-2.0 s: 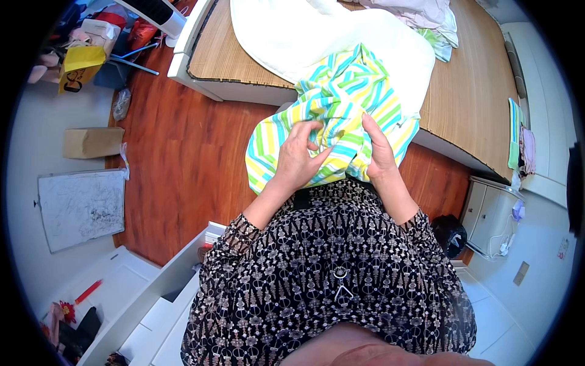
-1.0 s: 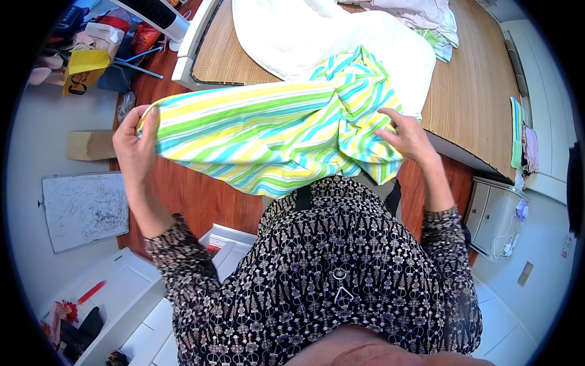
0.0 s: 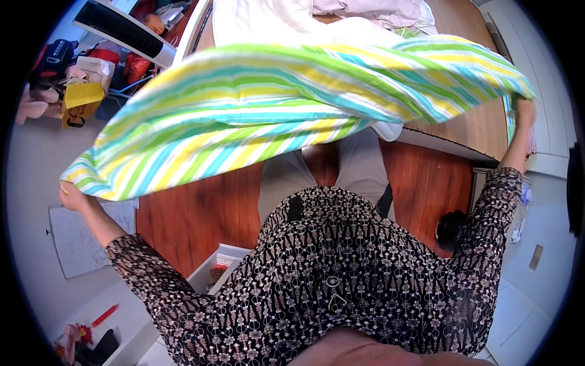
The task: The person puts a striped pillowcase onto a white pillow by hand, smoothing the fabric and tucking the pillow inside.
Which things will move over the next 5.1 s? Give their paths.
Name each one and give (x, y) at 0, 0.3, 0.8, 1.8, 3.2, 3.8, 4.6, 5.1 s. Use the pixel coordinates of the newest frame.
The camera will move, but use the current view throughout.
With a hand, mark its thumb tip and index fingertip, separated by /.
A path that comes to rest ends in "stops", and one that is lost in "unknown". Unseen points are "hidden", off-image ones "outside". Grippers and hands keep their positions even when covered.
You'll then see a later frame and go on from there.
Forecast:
green, yellow and blue striped pillowcase: (292, 96) (294, 126) (274, 125) (278, 159) (289, 79) (287, 145) (314, 168) (320, 161)
flat white quilted pillow: (306, 29) (306, 29) (306, 29) (306, 29) (306, 29) (306, 29) (306, 29) (323, 52)
left hand: (63, 181)/(68, 177) (84, 185)/(88, 178) (74, 200)/(77, 194) (95, 197)/(98, 192) (66, 90)/(71, 89) (139, 84)/(182, 58) (273, 184)/(275, 181) (272, 177)/(274, 176)
right hand: (519, 89)/(525, 95) (387, 117)/(392, 110) (392, 96)/(385, 85) (375, 160)/(385, 160) (540, 100)/(533, 91) (332, 154)/(309, 152) (354, 117)/(368, 110) (375, 98)/(377, 95)

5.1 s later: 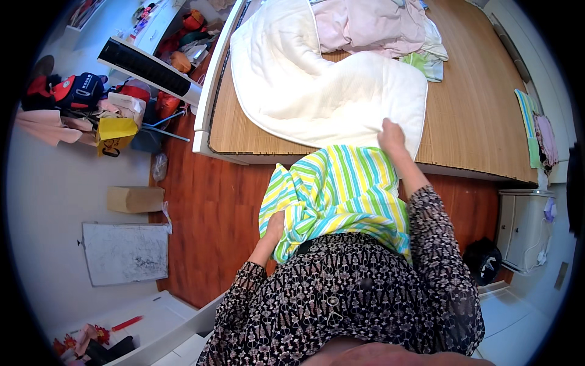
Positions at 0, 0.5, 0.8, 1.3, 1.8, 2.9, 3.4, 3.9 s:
green, yellow and blue striped pillowcase: (334, 197) (333, 196) (329, 200) (313, 184) (313, 207) (295, 91) (321, 130) (319, 147)
flat white quilted pillow: (329, 91) (386, 49) (348, 100) stops
left hand: (288, 214)/(291, 212) (289, 210)/(290, 209) (286, 215)/(288, 211) (223, 183)/(236, 163) (212, 221)/(208, 210) (147, 86)/(147, 82) (292, 170)/(305, 176) (292, 177)/(297, 160)
right hand: (383, 131)/(385, 128) (513, 104)/(516, 102) (408, 155)/(408, 150) (420, 164)/(415, 160) (427, 210)/(417, 207) (416, 101)/(417, 94) (351, 191)/(354, 190) (401, 191)/(409, 177)

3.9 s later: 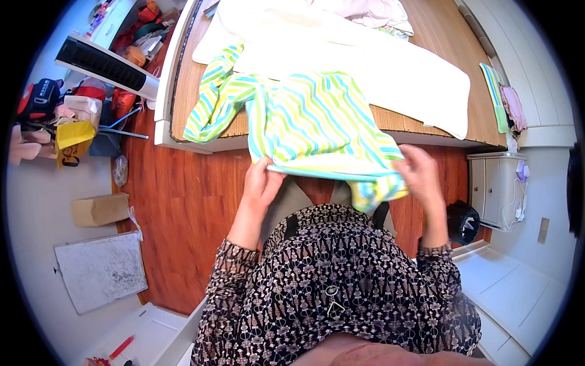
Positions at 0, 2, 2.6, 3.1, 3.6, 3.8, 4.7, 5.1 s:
green, yellow and blue striped pillowcase: (302, 124) (296, 157) (293, 173) (284, 168) (267, 187) (225, 119) (205, 112) (196, 104)
flat white quilted pillow: (352, 53) (347, 63) (347, 89) (342, 91) (329, 111) (338, 117) (339, 121) (335, 116)
left hand: (276, 157)/(279, 139) (155, 91)/(153, 95) (241, 138)/(229, 125) (236, 129)/(225, 132) (197, 64)/(203, 66) (222, 76)/(217, 79) (213, 122)/(217, 123) (213, 105)/(222, 101)
right hand: (394, 162)/(401, 148) (423, 115)/(417, 107) (408, 139)/(398, 124) (319, 112)/(318, 105) (356, 152)/(346, 150) (330, 198)/(325, 190) (281, 176)/(283, 171) (278, 193)/(277, 174)

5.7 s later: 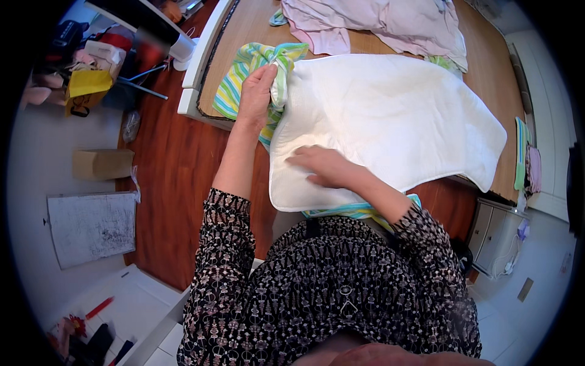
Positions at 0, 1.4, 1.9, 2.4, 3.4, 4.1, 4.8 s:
green, yellow and blue striped pillowcase: (251, 75) (296, 112) (309, 145) (317, 167) (289, 208) (297, 151) (302, 148)
flat white quilted pillow: (379, 126) (410, 119) (407, 117) (402, 121) (391, 153) (408, 146) hidden
left hand: (273, 66)/(283, 67) (347, 121)/(347, 115) (394, 147)/(387, 146) (316, 152)/(319, 132) (258, 186)/(265, 176) (288, 131)/(303, 121) (444, 226)/(475, 202)
right hand: (309, 176)/(290, 161) (329, 109)/(322, 99) (334, 160)/(334, 141) (332, 176)/(326, 156) (344, 105)/(348, 83) (343, 200)/(324, 168) unknown

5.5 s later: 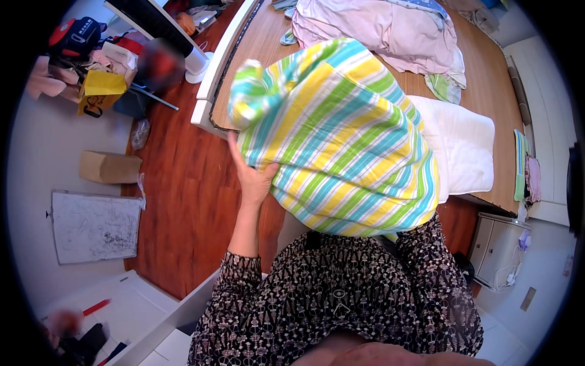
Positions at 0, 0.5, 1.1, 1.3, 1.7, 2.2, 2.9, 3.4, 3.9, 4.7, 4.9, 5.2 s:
green, yellow and blue striped pillowcase: (338, 142) (364, 146) (384, 149) (366, 155) (354, 163) (351, 149) (340, 149) (333, 149) (310, 173) (310, 219) (295, 213) (298, 203)
flat white quilted pillow: hidden hidden hidden (468, 158) (468, 158) (440, 153) (433, 148) (441, 145) (418, 141) (403, 155) (395, 151) (399, 150)
left hand: (284, 164)/(242, 135) (275, 179)/(278, 185) (277, 205)/(280, 211) (279, 225)/(282, 231) (298, 187)/(284, 167) (325, 172)/(319, 157) (337, 195)/(320, 154) (367, 233)/(375, 189) (406, 230)/(428, 198) (277, 163)/(272, 164) (253, 128)/(248, 133) (266, 96)/(261, 97)

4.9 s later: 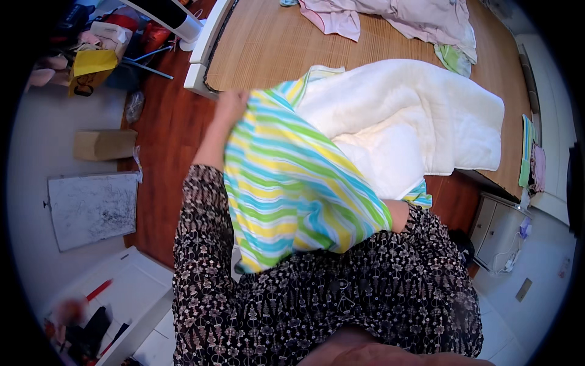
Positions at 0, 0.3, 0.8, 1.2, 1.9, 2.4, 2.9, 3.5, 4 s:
green, yellow and blue striped pillowcase: (297, 178) (301, 168) (334, 149) (335, 136) (313, 151) (312, 171) (271, 122) (274, 100) (354, 119)
flat white quilted pillow: (407, 121) (411, 120) (432, 116) (433, 118) (425, 115) (416, 122) (429, 117) (419, 119) (498, 122)
left hand: (254, 89)/(248, 93) (268, 55)/(263, 56) (277, 107)/(280, 79) (338, 169)/(327, 146) (378, 226)/(387, 217) (251, 159)/(218, 123) (81, 85)/(92, 84) (84, 47)/(92, 47) (59, 178)/(77, 140)
right hand: (333, 204)/(328, 187) (334, 202)/(329, 186) (359, 178)/(356, 161) (355, 170)/(350, 154) (342, 179)/(337, 164) (337, 183)/(331, 166) (399, 167)/(400, 157) (352, 155)/(346, 150) (459, 114)/(458, 109)

